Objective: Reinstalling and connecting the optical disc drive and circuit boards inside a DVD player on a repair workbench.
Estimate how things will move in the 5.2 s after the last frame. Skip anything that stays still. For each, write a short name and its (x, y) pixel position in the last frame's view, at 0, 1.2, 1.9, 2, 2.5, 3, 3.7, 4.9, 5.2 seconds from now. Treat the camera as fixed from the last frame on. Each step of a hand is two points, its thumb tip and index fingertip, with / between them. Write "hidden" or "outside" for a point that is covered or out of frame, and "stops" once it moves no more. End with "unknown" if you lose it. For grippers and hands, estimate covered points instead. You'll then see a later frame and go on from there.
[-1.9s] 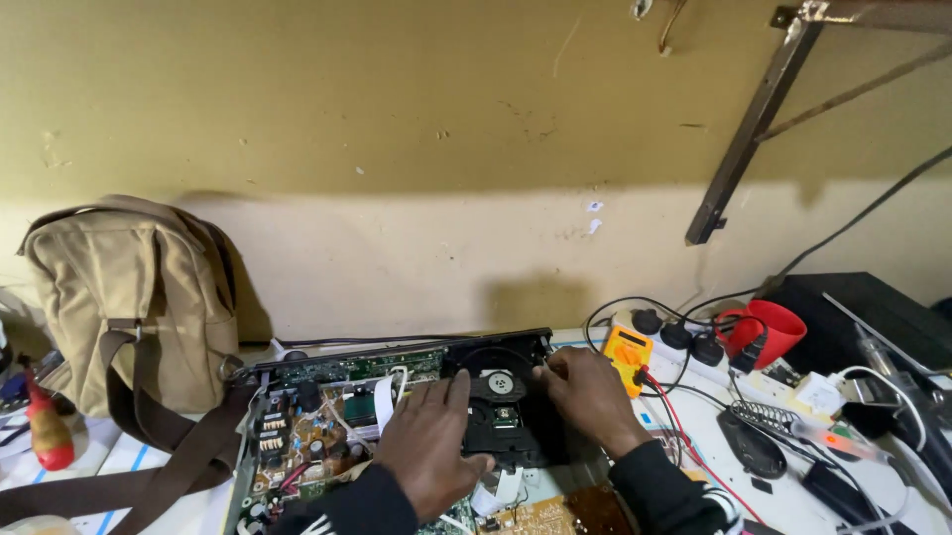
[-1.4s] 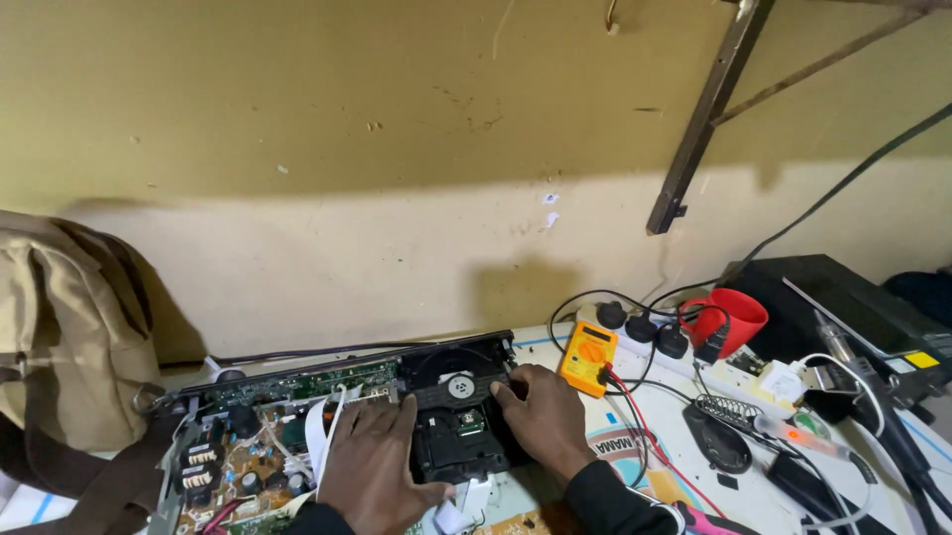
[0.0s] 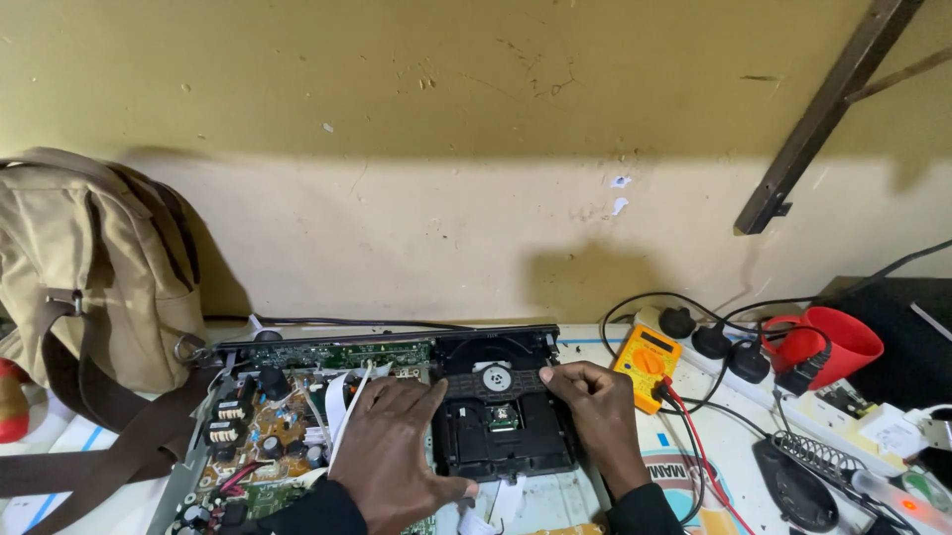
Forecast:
left hand: (484, 485)/(443, 382) (478, 485)/(445, 381) (479, 481)/(440, 378) (480, 481)/(440, 378) (486, 474)/(442, 378) (484, 477)/(441, 379) (486, 477)/(442, 380) (469, 418)/(440, 380) (452, 417)/(435, 385)

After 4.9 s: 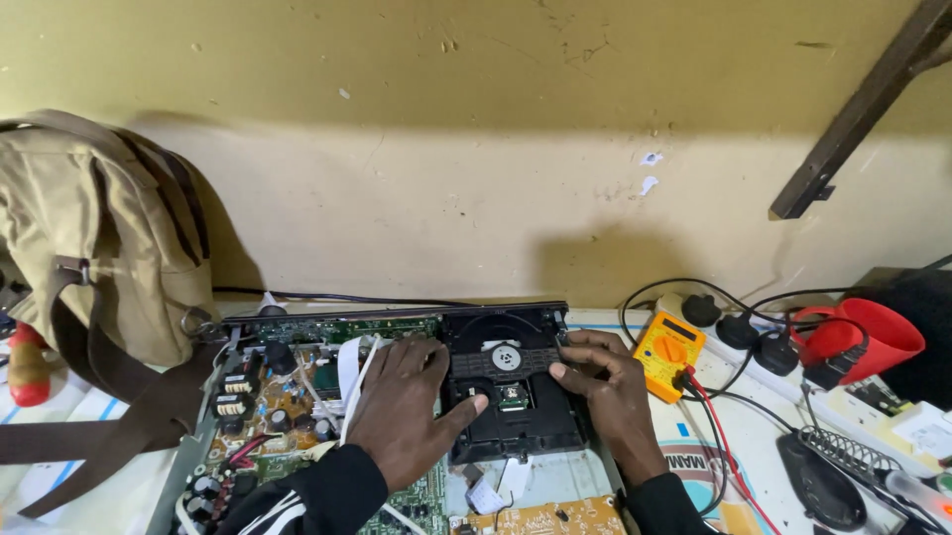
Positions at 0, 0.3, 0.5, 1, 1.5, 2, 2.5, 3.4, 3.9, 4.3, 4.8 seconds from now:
black optical disc drive: (510, 383) (510, 383) (508, 382) (515, 380) (506, 380) (516, 380) (512, 379) (510, 362) (509, 360) (506, 366) (505, 371)
left hand: (483, 399)/(453, 359) (466, 397)/(449, 365) (460, 389)/(447, 358) (466, 387)/(451, 353) (459, 373)/(442, 346) (460, 375)/(448, 349) (462, 366)/(446, 360) (476, 365)/(450, 330) (478, 369)/(449, 331) (481, 376)/(446, 333) (477, 384)/(446, 341)
right hand: (554, 369)/(557, 354) (554, 368)/(557, 358) (553, 368)/(557, 356) (559, 368)/(563, 354) (552, 369)/(556, 351) (557, 367)/(561, 352) (560, 367)/(559, 352) (560, 425)/(554, 328) (543, 403)/(561, 331) (531, 431)/(562, 333) (527, 442)/(551, 332)

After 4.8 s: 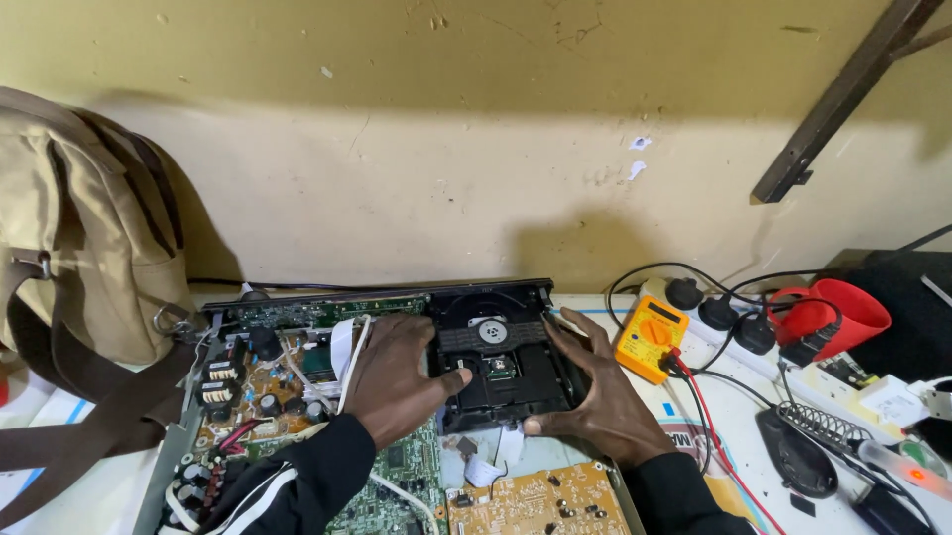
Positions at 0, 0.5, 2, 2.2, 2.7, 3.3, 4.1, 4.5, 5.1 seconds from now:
left hand: (468, 372)/(436, 329) (459, 368)/(437, 331) (548, 439)/(522, 444) (597, 495)/(604, 449) (446, 350)/(429, 339) (450, 354)/(440, 329) (458, 350)/(439, 303) (449, 346)/(432, 301) (452, 345)/(441, 331)
right hand: (521, 428)/(541, 318) (523, 427)/(543, 322) (559, 409)/(583, 390) (558, 407)/(583, 392) (559, 408)/(585, 391) (570, 405)/(593, 387) (565, 404)/(588, 387) (563, 404)/(584, 386) (557, 416)/(579, 377)

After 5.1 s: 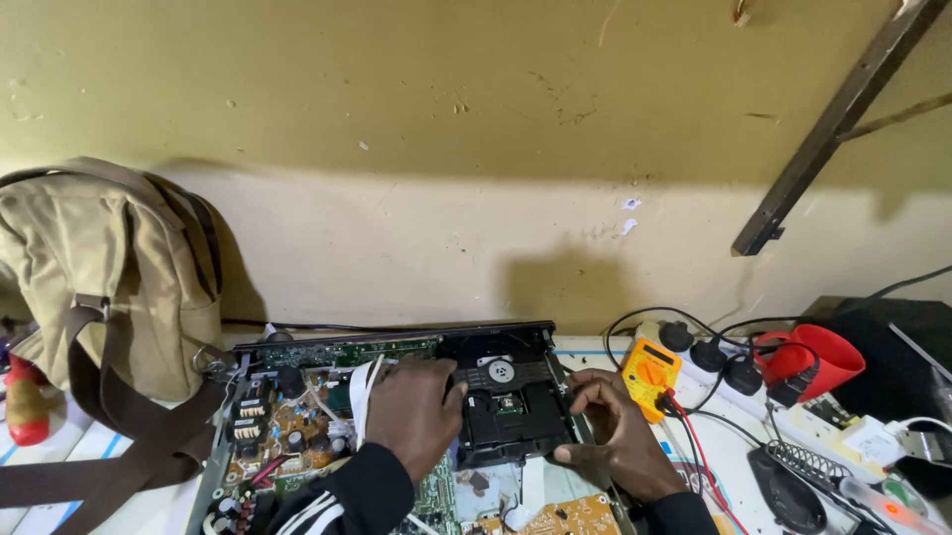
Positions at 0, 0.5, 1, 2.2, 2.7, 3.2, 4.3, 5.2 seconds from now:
black optical disc drive: (506, 397) (506, 397) (513, 385) (549, 257) (539, 249) stops
open DVD player chassis with circuit boards: (414, 458) (414, 454) (415, 442) (424, 313) (418, 304) (413, 306) (413, 303) (409, 295)
left hand: (463, 385)/(453, 372) (418, 339)/(404, 315) (443, 326)/(431, 313) (510, 327)/(479, 265) (493, 311)/(479, 270) (488, 310)/(479, 274) (492, 320)/(479, 264) (516, 320)/(487, 182)
right hand: (560, 452)/(579, 416) (558, 411)/(570, 404) (563, 396)/(578, 395) (606, 272)/(609, 282) (591, 265)/(594, 273) (589, 269)/(593, 275) (592, 268)/(597, 264) (598, 265)/(609, 234)

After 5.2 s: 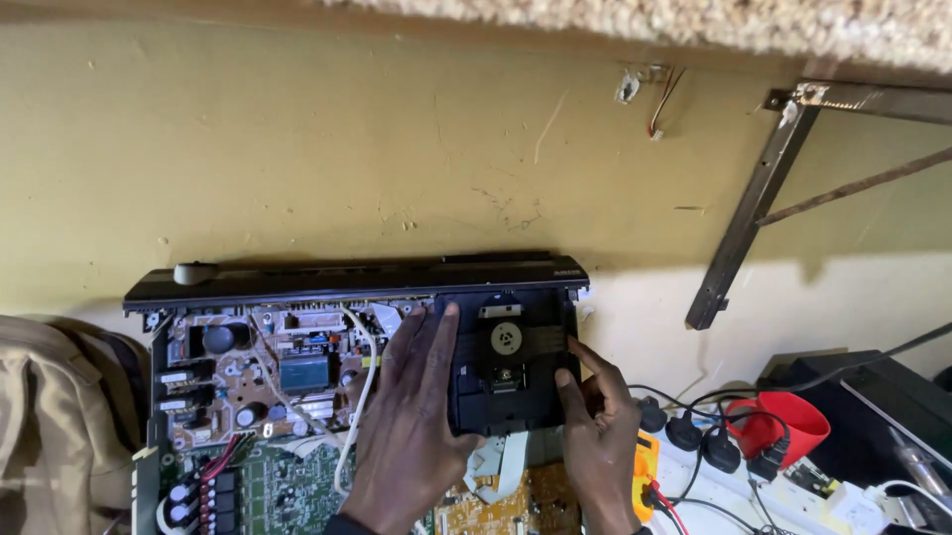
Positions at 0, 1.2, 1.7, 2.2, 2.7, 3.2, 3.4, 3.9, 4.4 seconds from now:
left hand: (488, 439)/(443, 307) (479, 438)/(428, 318) (480, 441)/(437, 379) (474, 439)/(438, 392) (465, 441)/(448, 414) (463, 444)/(440, 433) (460, 445)/(441, 433) (469, 439)/(444, 438) (469, 437)/(445, 442)
right hand: (565, 374)/(571, 338) (480, 404)/(576, 336) (479, 403)/(569, 351) (480, 406)/(522, 371) (486, 423)/(504, 372) (513, 444)/(512, 408) (507, 436)/(511, 415) (510, 437)/(511, 410) (512, 432)/(523, 402)

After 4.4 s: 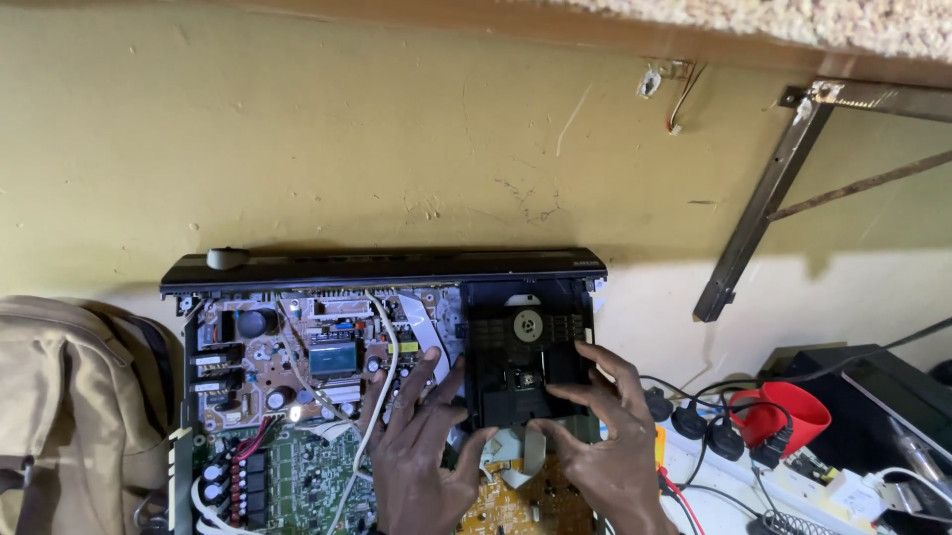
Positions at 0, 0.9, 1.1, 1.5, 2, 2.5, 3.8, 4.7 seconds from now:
black optical disc drive: (527, 351) (528, 351) (530, 353) (523, 356) (550, 453) outside (535, 533) (539, 534)
open DVD player chassis with circuit boards: (390, 421) (387, 423) (392, 420) (393, 443) outside outside outside outside
long white ribbon cable: (424, 333) (424, 333) (424, 333) (424, 333) (424, 333) (424, 333) outside outside
left hand: (495, 422)/(470, 427) (495, 425)/(472, 422) (473, 409)/(482, 412) (196, 417)/(175, 417) outside/(179, 514) outside outside outside
right hand: (535, 417)/(546, 388) (539, 417)/(557, 369) (538, 423)/(594, 354) (529, 428)/(592, 353) outside/(634, 443) outside outside outside

